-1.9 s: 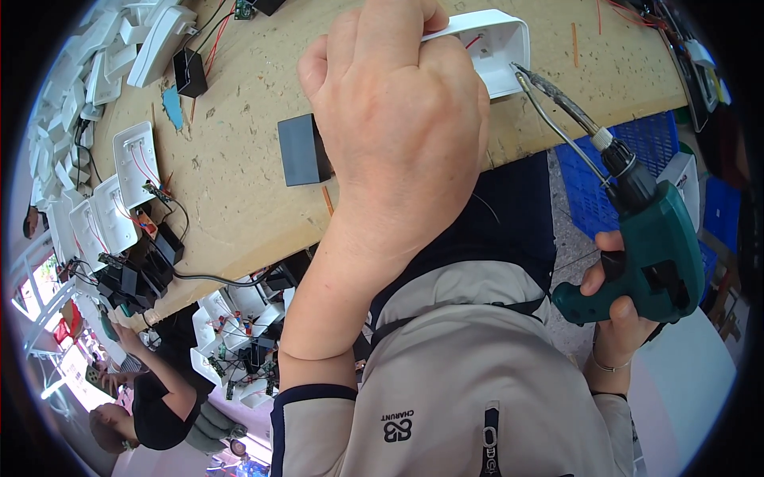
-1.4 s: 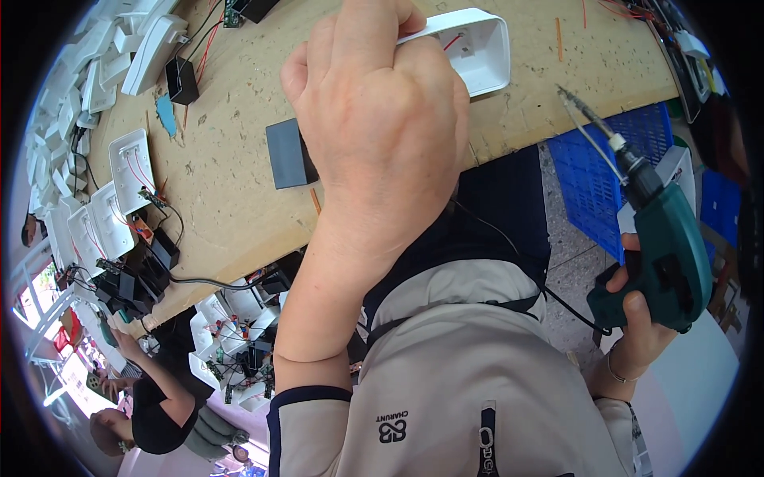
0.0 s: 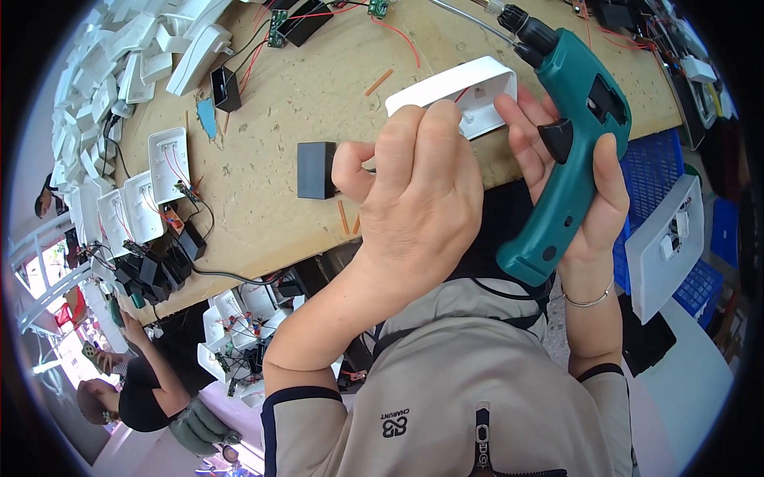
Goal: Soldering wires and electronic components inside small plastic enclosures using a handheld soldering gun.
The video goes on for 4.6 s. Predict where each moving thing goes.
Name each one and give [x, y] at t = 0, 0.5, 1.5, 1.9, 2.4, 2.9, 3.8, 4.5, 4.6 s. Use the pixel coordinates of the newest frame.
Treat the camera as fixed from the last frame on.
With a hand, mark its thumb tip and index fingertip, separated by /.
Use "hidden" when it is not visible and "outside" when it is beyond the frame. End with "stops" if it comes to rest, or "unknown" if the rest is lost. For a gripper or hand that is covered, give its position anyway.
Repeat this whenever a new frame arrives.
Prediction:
green soldering gun: [583, 113] [582, 109] [588, 112] [676, 244] [633, 265] [636, 240] [641, 221] [645, 215] [646, 216]
white plastic enclosure: [456, 95] [453, 98] [456, 93] [466, 96] [472, 92] stops
left hand: [449, 163]/[448, 151] [453, 171]/[466, 155] [453, 146]/[462, 128] [456, 120]/[452, 110] [456, 108]/[451, 100] [462, 119]/[458, 107] [465, 139]/[465, 110] [472, 145]/[470, 114] [472, 145]/[470, 113]
right hand: [617, 130]/[542, 90] [614, 123]/[539, 86] [619, 127]/[554, 82] [648, 314]/[634, 222] [600, 314]/[604, 248] [604, 296]/[607, 230] [605, 278]/[618, 213] [605, 270]/[631, 200] [602, 272]/[628, 206]

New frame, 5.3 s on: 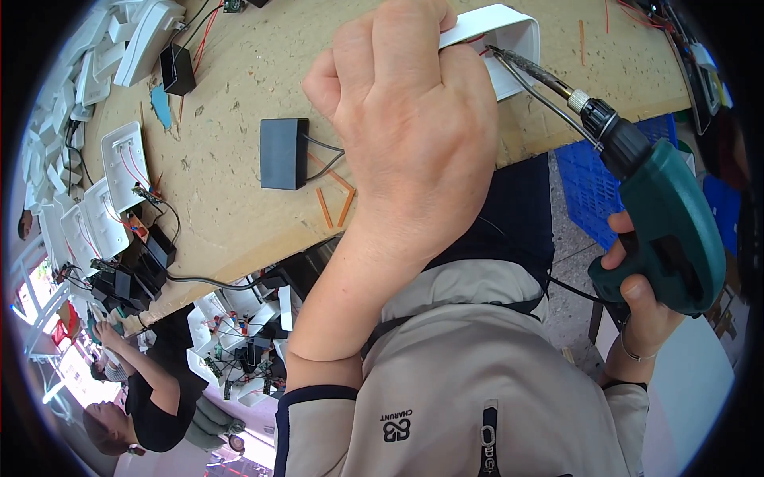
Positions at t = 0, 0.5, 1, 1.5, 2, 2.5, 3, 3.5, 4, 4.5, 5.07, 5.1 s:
green soldering gun: [671, 217] [671, 218] [679, 240] [683, 253] [698, 247] [695, 220] [690, 203] [685, 196] [691, 208] [690, 204] [640, 133] [636, 123]
white plastic enclosure: [486, 51] [485, 51] [485, 50] [485, 50] [468, 56] [32, 294] [63, 236] stops
black box with wired circuit board: [284, 154] [283, 153] [286, 152] [284, 151] [299, 139] [111, 308] [103, 288] stops
white plastic enclosure: [147, 43] [147, 43] [147, 43] [147, 43] [147, 43] [147, 43] [147, 43] [96, 70] [453, 76] [445, 83] stops
black box with wired circuit board: outside outside outside outside outside outside outside outside outside [211, 50] [174, 152] [178, 153]
left hand: [490, 128]/[494, 84] [493, 134]/[500, 87] [500, 139]/[506, 87] [503, 144]/[513, 86] [467, 131]/[452, 28] [42, 296]/[31, 293] unknown
right hand: [631, 280]/[644, 195] [629, 281]/[644, 196] [637, 296]/[652, 211] [641, 313]/[651, 222] [664, 298]/[671, 223] [678, 271]/[673, 193] [670, 253]/[667, 177] [670, 248]/[666, 170] [673, 262]/[672, 180] [674, 257]/[671, 178] [659, 189]/[604, 108] [652, 176]/[592, 98]

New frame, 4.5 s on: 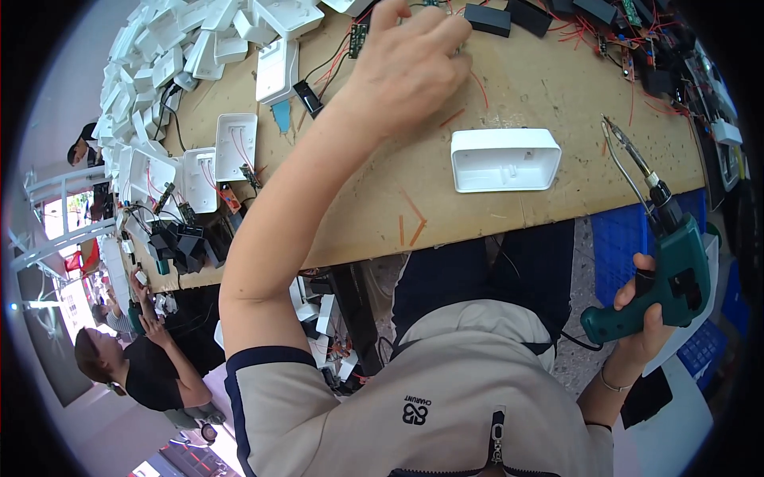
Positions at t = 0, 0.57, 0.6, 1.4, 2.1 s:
green soldering gun: [678, 266] [635, 207] [633, 200] [599, 161] [593, 158]
white plastic enclosure: [505, 160] [505, 160] [505, 160] [494, 151] [492, 150]
black box with wired circuit board: [354, 89] [310, 152] [313, 154] [379, 199] [397, 227]
left hand: [454, 60]/[460, 53] [336, 135]/[344, 123] [378, 161]/[394, 148] [490, 217]/[501, 207] [508, 203]/[526, 192]
right hand: [658, 307]/[666, 247] [644, 249]/[614, 188] [638, 239]/[605, 180] [608, 185]/[580, 138] [600, 182]/[578, 134]

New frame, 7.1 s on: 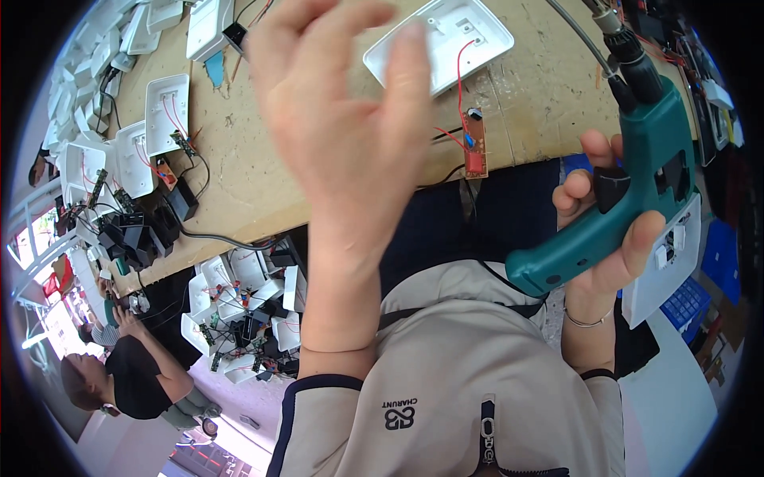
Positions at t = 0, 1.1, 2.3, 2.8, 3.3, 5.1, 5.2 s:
green soldering gun: [654, 155] [639, 82] hidden [624, 117] [668, 259] [593, 150] [593, 149]
white plastic enclosure: [444, 45] [444, 45] hidden [488, 72] [494, 63] [487, 64] [487, 62]
black box with wired circuit board: hidden hidden [338, 169] [342, 162] [344, 159] [354, 167] [355, 167]
left hand: [415, 29]/[402, 12] [408, 127]/[413, 114] [477, 115]/[486, 102] [479, 82]/[476, 75] [486, 79]/[483, 74] [493, 81]/[483, 70] [496, 83]/[486, 72]
right hand: [666, 226]/[609, 127] [677, 142]/[583, 45] unknown

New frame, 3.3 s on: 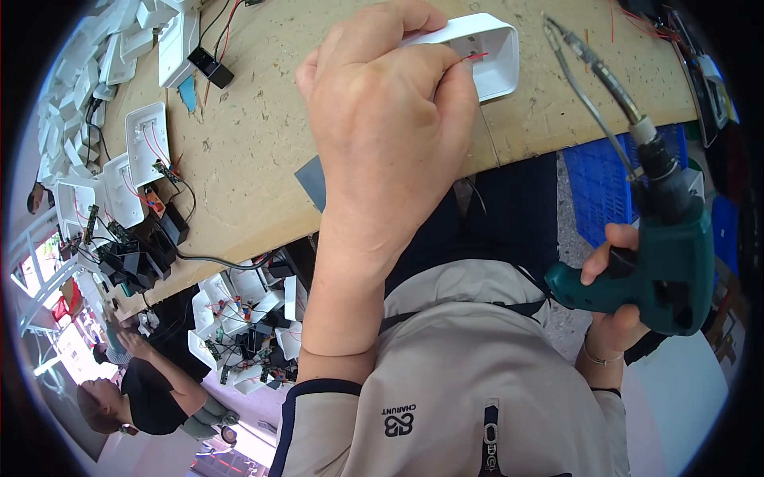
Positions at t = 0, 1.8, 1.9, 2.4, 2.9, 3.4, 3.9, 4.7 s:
green soldering gun: [672, 260] [584, 147] [585, 145] [668, 212] [674, 245] [659, 237] [651, 222] [654, 212]
white plastic enclosure: [466, 57] [460, 59] [460, 57] [478, 63] [483, 59] stops
left hand: [457, 78]/[453, 72] [465, 78]/[454, 68] [469, 81]/[457, 70] [465, 76]/[461, 66] [462, 66]/[460, 59] [458, 67]/[460, 61] [460, 71]/[463, 65] [466, 75]/[473, 69]
right hand: [627, 325]/[629, 216] [627, 209]/[524, 99] [624, 210]/[519, 97] [660, 292]/[615, 153] [651, 307]/[644, 209] [628, 299]/[623, 209] [621, 286]/[613, 195] [620, 278]/[616, 204]

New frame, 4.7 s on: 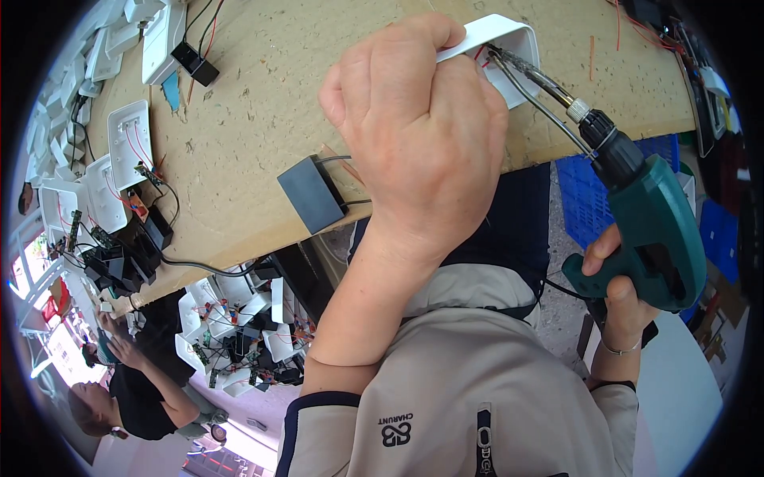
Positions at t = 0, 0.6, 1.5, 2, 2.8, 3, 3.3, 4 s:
green soldering gun: [654, 227] [658, 233] [653, 241] [675, 269] [681, 219] [676, 216] [676, 218] [683, 215]
white plastic enclosure: [488, 60] [489, 61] [487, 64] [467, 50] hidden [36, 227] hidden hidden
black box with wired circuit board: [312, 193] [311, 193] [313, 194] [300, 194] [81, 294] [96, 258] hidden hidden
white plastic enclosure: [164, 42] [164, 42] [164, 42] [164, 42] [164, 42] [164, 42] [164, 42] [222, 3]
left hand: [468, 77]/[476, 71] [480, 82]/[489, 77] [478, 90]/[478, 87] [468, 86]/[451, 72] unknown
right hand: [618, 294]/[614, 214] [615, 296]/[620, 207] [612, 305]/[618, 210] [631, 340]/[632, 230] [656, 265]/[660, 190] [651, 264]/[655, 188] [656, 267]/[658, 189] [662, 265]/[666, 183]

